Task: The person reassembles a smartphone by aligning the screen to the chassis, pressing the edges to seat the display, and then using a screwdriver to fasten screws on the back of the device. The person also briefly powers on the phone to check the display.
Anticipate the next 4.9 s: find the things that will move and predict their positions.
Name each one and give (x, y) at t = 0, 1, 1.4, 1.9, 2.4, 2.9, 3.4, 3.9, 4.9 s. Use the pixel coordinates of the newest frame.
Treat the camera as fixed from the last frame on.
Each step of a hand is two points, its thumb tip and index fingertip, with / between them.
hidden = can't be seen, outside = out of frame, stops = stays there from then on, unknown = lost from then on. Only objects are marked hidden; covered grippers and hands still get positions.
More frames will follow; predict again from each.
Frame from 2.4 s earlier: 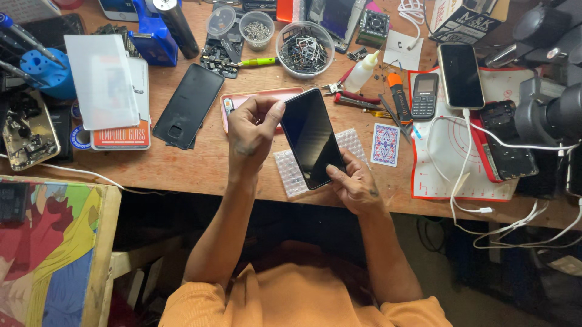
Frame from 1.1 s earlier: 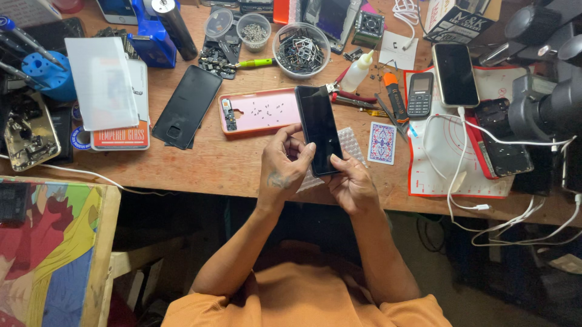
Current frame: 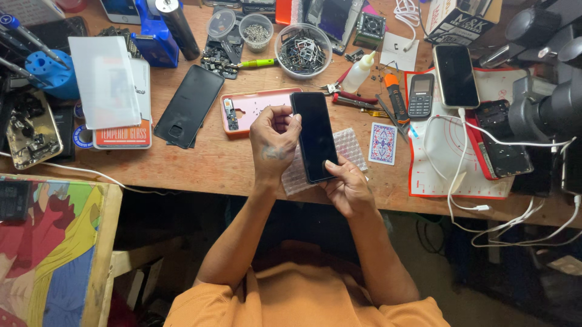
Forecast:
smartphone with exposed internals: (315, 136) (298, 128) (294, 129) (297, 132) (299, 143) (305, 156) (307, 159) stops
left hand: (300, 115)/(294, 111) (305, 138)/(304, 129) (293, 135)/(295, 120) (295, 140)/(297, 123) (282, 131)/(299, 131) (298, 142)/(308, 144) (302, 149)/(309, 144) (303, 150)/(309, 146) (298, 146)/(310, 154)
right hand: (329, 161)/(318, 151) (314, 175)/(310, 142) (343, 157)/(343, 137) (320, 167)/(320, 145) (318, 165)/(320, 136) (311, 142)/(323, 107) (307, 143)/(320, 110) (310, 143)/(323, 111) (310, 142)/(320, 119)

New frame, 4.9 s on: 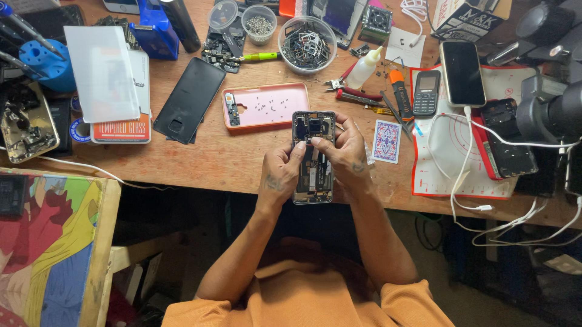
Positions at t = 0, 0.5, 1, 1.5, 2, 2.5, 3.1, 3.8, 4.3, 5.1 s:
smartphone with exposed internals: (313, 157) (314, 159) (314, 159) (312, 156) (310, 146) (299, 138) (299, 137) (301, 137) (303, 142) (309, 147)
left hand: (302, 143)/(314, 151) (304, 143)/(314, 150) (305, 143)/(314, 149) (300, 141)/(314, 149) (315, 150)/(312, 137) (308, 140)/(303, 130) (306, 141)/(302, 129) (302, 150)/(301, 130) (303, 154)/(304, 137) (304, 153)/(308, 144)
right hand: (315, 139)/(325, 115) (310, 140)/(323, 116) (311, 141)/(324, 116) (326, 135)/(329, 118) (327, 141)/(323, 125) (316, 163)/(318, 131) (319, 157)/(318, 131) (321, 158)/(316, 140) (328, 148)/(319, 144) (328, 130)/(321, 127)

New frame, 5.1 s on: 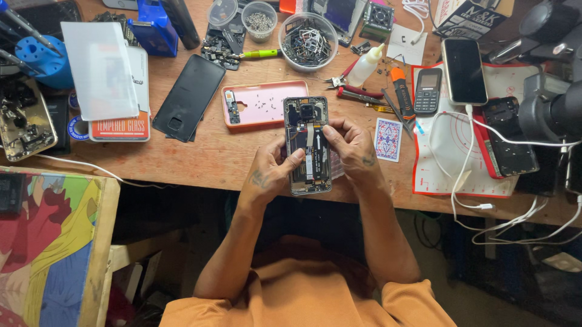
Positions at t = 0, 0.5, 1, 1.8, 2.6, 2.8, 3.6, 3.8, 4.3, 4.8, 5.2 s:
smartphone with exposed internals: (308, 145) (310, 142) (312, 142) (310, 147) (289, 129) (282, 127) (307, 135) (318, 142) (322, 142) stops
bubble wrap sheet: (336, 163) (336, 163) (336, 163) (336, 163) (336, 163) (324, 165) (313, 187) stops
left hand: (304, 152)/(308, 142) (305, 156)/(308, 139) (307, 160)/(307, 142) (295, 138)/(306, 136) (274, 115)/(289, 124) (270, 116)/(282, 120) (317, 160)/(307, 131) (306, 165)/(311, 127) (315, 160)/(314, 138) (313, 146)/(300, 123) (315, 146)/(304, 126)
right hand: (327, 128)/(321, 125) (329, 127)/(323, 124) (330, 127)/(323, 123) (328, 131)/(323, 127) (343, 139)/(344, 122) (337, 156)/(336, 138) (320, 149)/(315, 129) (322, 142)/(319, 128) (352, 130)/(318, 122) stops

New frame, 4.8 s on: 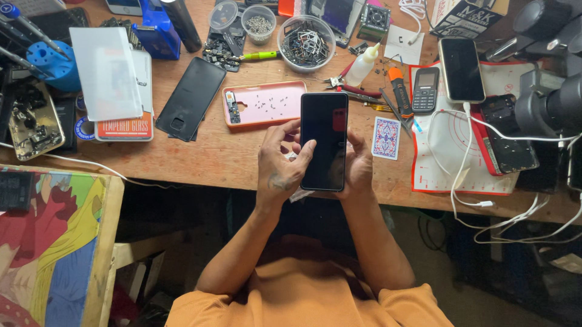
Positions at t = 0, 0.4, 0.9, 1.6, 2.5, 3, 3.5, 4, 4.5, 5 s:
smartphone with exposed internals: (324, 142) (324, 142) (325, 143) (325, 144) (323, 138) (324, 139) (314, 142) (313, 152) (311, 156) (312, 157)
bubble wrap sheet: (305, 177) (305, 177) (305, 177) (305, 177) (305, 177) (305, 177) (312, 171) (311, 169) (312, 158) (312, 158)
left hand: (314, 144)/(301, 121) (316, 143)/(305, 124) (317, 144)/(306, 126) (317, 144)/(307, 126) (315, 141)/(304, 122) (298, 143)/(295, 138) (317, 194)/(293, 161) (301, 186)/(282, 147) (283, 186)/(273, 142) (294, 194)/(272, 139)
right hand: (352, 130)/(318, 122) (353, 130)/(319, 123) (353, 131)/(320, 123) (353, 132)/(320, 127) (356, 128)/(314, 125) (328, 146)/(327, 122) (312, 170)/(322, 129) (316, 174)/(315, 136) (314, 181)/(312, 141) (316, 185)/(312, 143)

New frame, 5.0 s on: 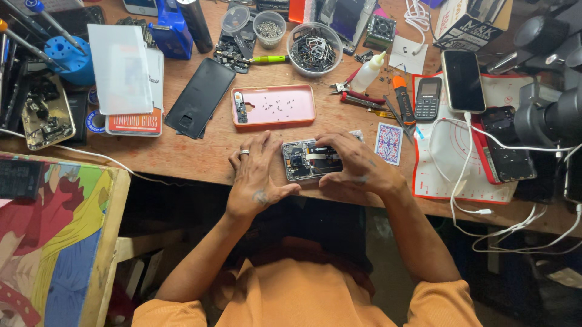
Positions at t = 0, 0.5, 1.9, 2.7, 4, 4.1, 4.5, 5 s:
smartphone with exposed internals: (317, 159) (317, 159) (302, 151) (302, 151) (311, 154) stops
small black phone speaker module: (241, 108) (241, 108) (241, 108) (242, 107) (346, 153) stops
left hand: (299, 194)/(279, 140) (300, 191)/(291, 135) (240, 136)/(226, 110) (242, 138)/(228, 113) (332, 179)/(330, 143) stops
right hand: (321, 186)/(318, 145) (331, 183)/(331, 136) (242, 113)/(227, 91) (236, 107)/(239, 85) (346, 165)/(348, 151) (344, 166)/(346, 152) (346, 173)/(343, 157) (347, 173)/(346, 156)

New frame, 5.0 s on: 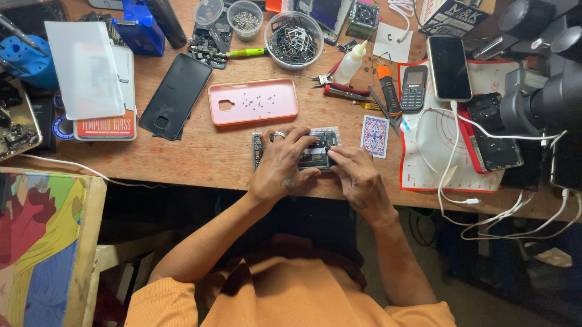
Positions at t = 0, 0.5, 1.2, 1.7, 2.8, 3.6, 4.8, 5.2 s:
smartphone with exposed internals: (296, 151) (295, 152) (294, 155) (294, 155) (294, 156) (295, 151) (299, 147) (300, 123)
small black phone speaker module: (330, 149) (332, 149) (330, 154) (330, 154) (330, 155) (331, 152) (333, 159) (323, 161)
left hand: (318, 176)/(314, 140) (334, 171)/(324, 129) (325, 171)/(324, 133) (327, 145)/(326, 137) (330, 136)/(324, 132) (317, 182)/(306, 131) (310, 181)/(316, 121) (305, 162)/(304, 153)
right hand: (333, 169)/(331, 151) (340, 168)/(344, 151) (339, 166)/(339, 154) (338, 165)/(336, 154) (331, 171)/(333, 160) (328, 151)/(328, 132) (336, 150)/(327, 137) (336, 151)/(330, 137)

